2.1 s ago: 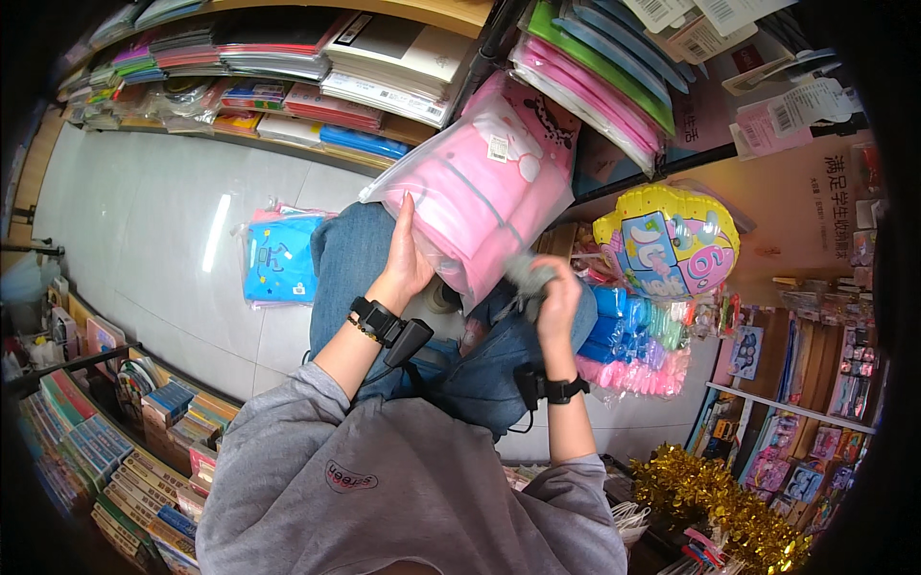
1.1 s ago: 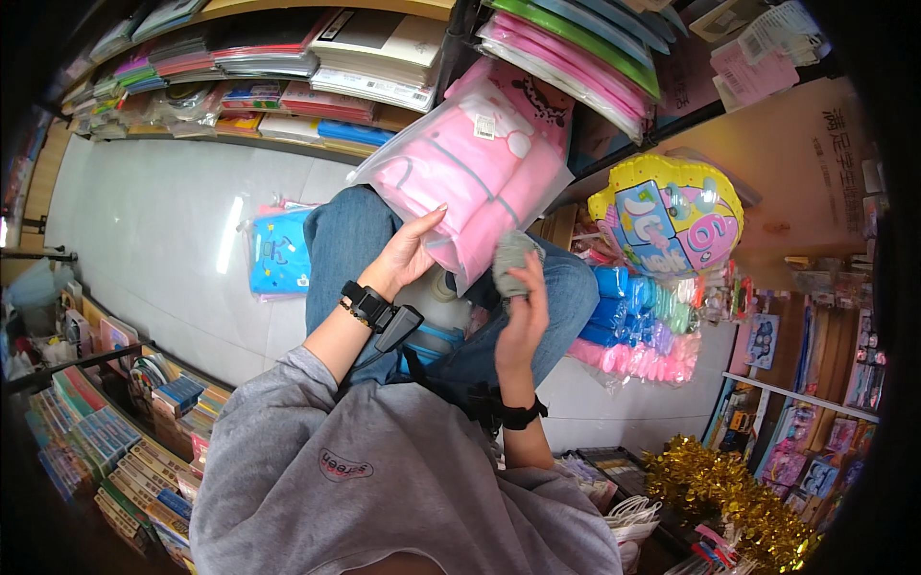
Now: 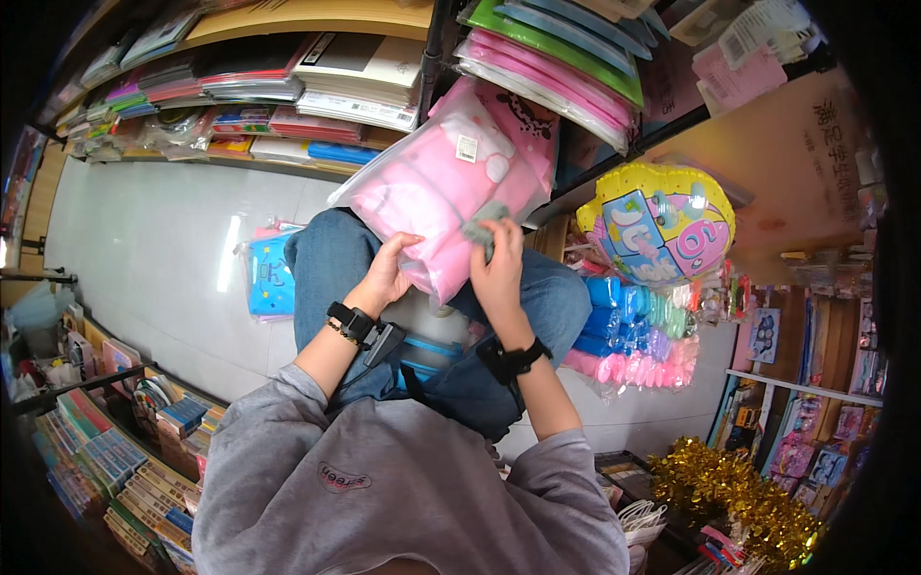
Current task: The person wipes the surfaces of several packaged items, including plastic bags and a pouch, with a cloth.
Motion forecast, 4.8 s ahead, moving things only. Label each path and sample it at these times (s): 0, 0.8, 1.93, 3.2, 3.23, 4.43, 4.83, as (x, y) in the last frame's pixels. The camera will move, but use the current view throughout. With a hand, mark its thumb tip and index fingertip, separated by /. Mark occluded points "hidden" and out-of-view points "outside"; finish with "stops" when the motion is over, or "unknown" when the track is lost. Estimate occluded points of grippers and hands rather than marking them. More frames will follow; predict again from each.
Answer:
grey-green cleaning cloth: (485, 226) (528, 151) (497, 123) (515, 270) (523, 265) (528, 256) (509, 252)
pink bag with grey trim in clear plastic: (439, 191) (441, 199) (439, 207) (215, 254) (190, 258) (276, 270) (281, 266)
left hand: (415, 236)/(433, 235) (433, 247)/(440, 243) (437, 253)/(443, 243) (202, 359)/(210, 350) (184, 361)/(192, 351) (325, 280)/(299, 261) (335, 277)/(314, 256)
right hand: (486, 248)/(487, 227) (527, 159)/(523, 143) (506, 128)/(492, 117) (547, 277)/(539, 249) (556, 272)/(548, 241) (553, 251)/(535, 227) (533, 248)/(521, 220)

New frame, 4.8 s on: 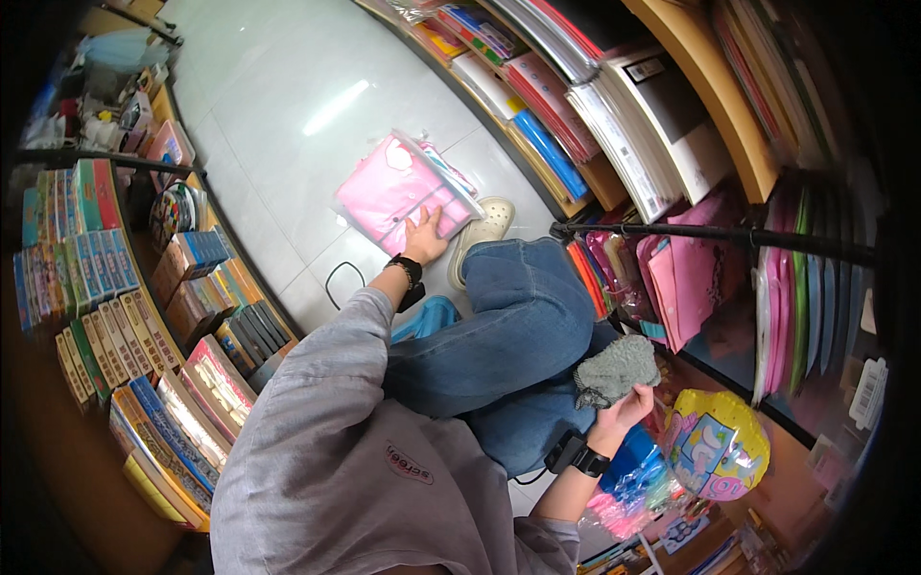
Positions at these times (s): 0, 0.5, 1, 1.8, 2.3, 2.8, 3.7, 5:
grey-green cleaning cloth: (616, 369) (609, 374) (613, 366) (614, 375) (619, 392) (683, 341) (646, 323) (627, 303)
pink bag with grey trim in clear plastic: (403, 193) (405, 193) (415, 215) stops
bright pink cartoon cow pouch: (704, 273) (704, 273) (704, 273) (682, 273) (680, 289) (667, 277) (672, 279) (672, 284)
left hand: (445, 241)/(438, 205) (441, 225)/(431, 195) (550, 225)/(563, 217) (672, 222)/(665, 236) (624, 277)/(619, 286) (592, 257)/(596, 262) (598, 253)/(609, 266) (615, 279)/(626, 287)
right hand: (636, 386)/(644, 353) (632, 391)/(641, 356) (631, 385)/(642, 353) (628, 392)/(643, 362) (633, 411)/(650, 383) (679, 349)/(692, 339) (660, 331)/(666, 316) (616, 316)/(634, 298)

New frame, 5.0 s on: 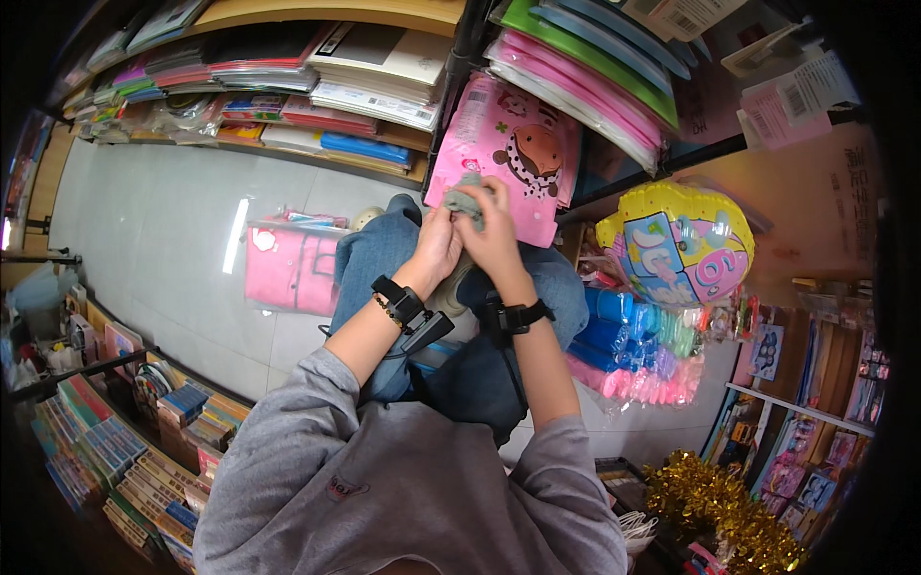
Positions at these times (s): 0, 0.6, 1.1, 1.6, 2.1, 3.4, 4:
grey-green cleaning cloth: (465, 200) (531, 230) (477, 185) (519, 105) (514, 195) (549, 191) (556, 165)
bright pink cartoon cow pouch: (504, 155) (507, 158) (500, 149) (496, 170) (500, 152) (501, 160) (485, 166)
right hand: (466, 217)/(466, 191) (534, 242)/(533, 228) (494, 206)/(476, 187) (528, 103)/(522, 86) (520, 224)/(502, 200) (555, 195)/(555, 165) (560, 162)/(562, 143)

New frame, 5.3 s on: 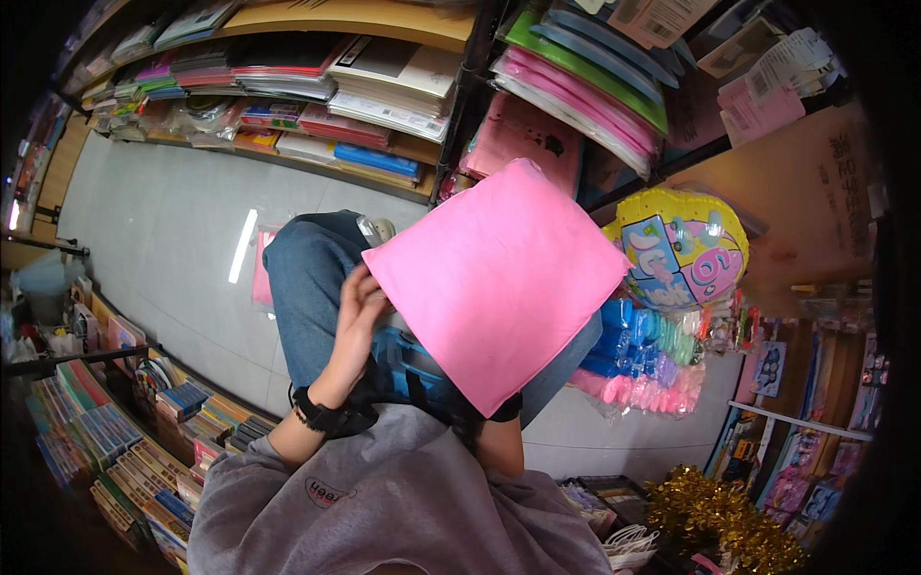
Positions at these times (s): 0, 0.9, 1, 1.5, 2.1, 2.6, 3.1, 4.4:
grey-green cleaning cloth: hidden hidden hidden hidden (502, 187) (361, 256) (466, 215) (511, 236)
bright pink cartoon cow pouch: (498, 280) (475, 299) (474, 301) (475, 305) (420, 246) (409, 238) (398, 246) (407, 244)
left hand: (378, 296)/(374, 264) (390, 287)/(400, 272) (395, 280)/(413, 255) (391, 241)/(438, 237) (364, 212)/(409, 200) (343, 223)/(377, 222) (335, 217)/(375, 201) (343, 229)/(382, 218)
right hand: (504, 328)/(488, 308) (496, 333)/(478, 316) (499, 333)/(480, 316) (541, 320)/(521, 306) (507, 177)/(517, 148) (365, 281)/(352, 254) (467, 236)/(462, 216) (508, 242)/(513, 229)

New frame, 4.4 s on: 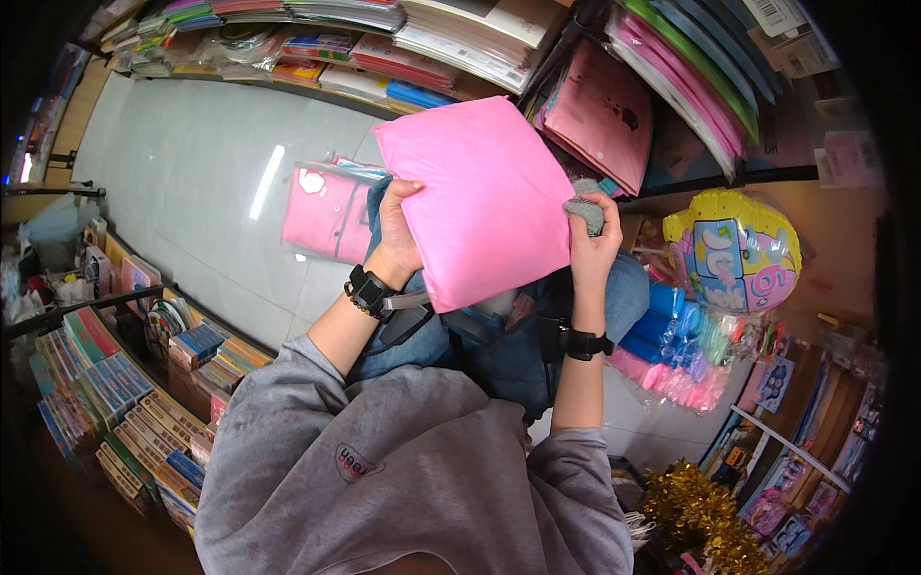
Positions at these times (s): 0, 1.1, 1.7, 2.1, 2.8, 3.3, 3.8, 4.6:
grey-green cleaning cloth: (586, 207) (575, 214) (458, 193) (472, 149) (477, 195) (575, 216) (580, 208) (568, 207)
bright pink cartoon cow pouch: (479, 198) (466, 185) (487, 213) (479, 222) (476, 203) (433, 195) (241, 270) (351, 189)
left hand: (410, 174)/(452, 167) (415, 193)/(457, 181) (455, 241)/(482, 208) (459, 248)/(483, 200) (421, 223)/(434, 229) (361, 242)/(366, 240) (227, 271)/(229, 255) (360, 182)/(352, 184)
right hand: (581, 213)/(590, 200) (569, 228)/(576, 207) (472, 210)/(442, 185) (489, 162)/(457, 128) (479, 216)/(458, 185) (589, 218)/(588, 186) (614, 196)/(602, 180) (598, 193)/(588, 177)

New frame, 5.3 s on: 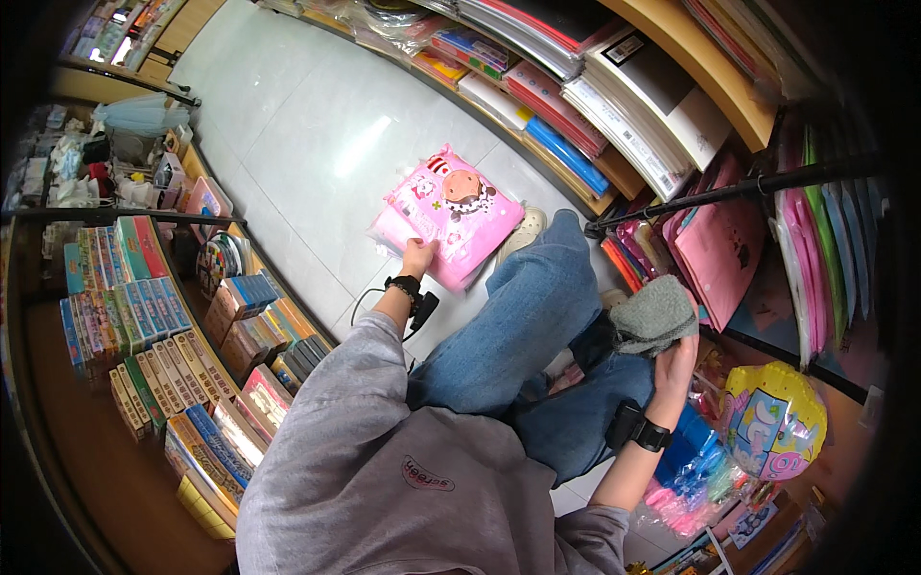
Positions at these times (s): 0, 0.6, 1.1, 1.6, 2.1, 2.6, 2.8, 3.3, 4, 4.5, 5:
grey-green cleaning cloth: (652, 315) (653, 312) (652, 307) (677, 341) (686, 359) (681, 354) (682, 354) (678, 350) (676, 350) (724, 317) (687, 272)
bright pink cartoon cow pouch: (455, 208) (446, 218) (434, 218) (447, 214) stops
left hand: (436, 241)/(418, 240) (419, 240)/(416, 243) (420, 226)/(409, 229) (631, 345)/(656, 318) (698, 254)/(702, 238) (702, 230)/(699, 220) (702, 225)/(695, 218) (712, 217)/(710, 220) (656, 228)/(662, 241) (638, 232)/(656, 246) (651, 228)/(662, 246)
right hand: (686, 315)/(682, 291) (689, 313)/(683, 292) (686, 311)/(683, 291) (705, 346)/(705, 324) (708, 362)/(711, 342) (705, 354)/(705, 335) (707, 355)/(707, 335) (703, 352)/(704, 331) (705, 351)/(702, 332) (722, 327)/(744, 307) (673, 269)/(691, 234)

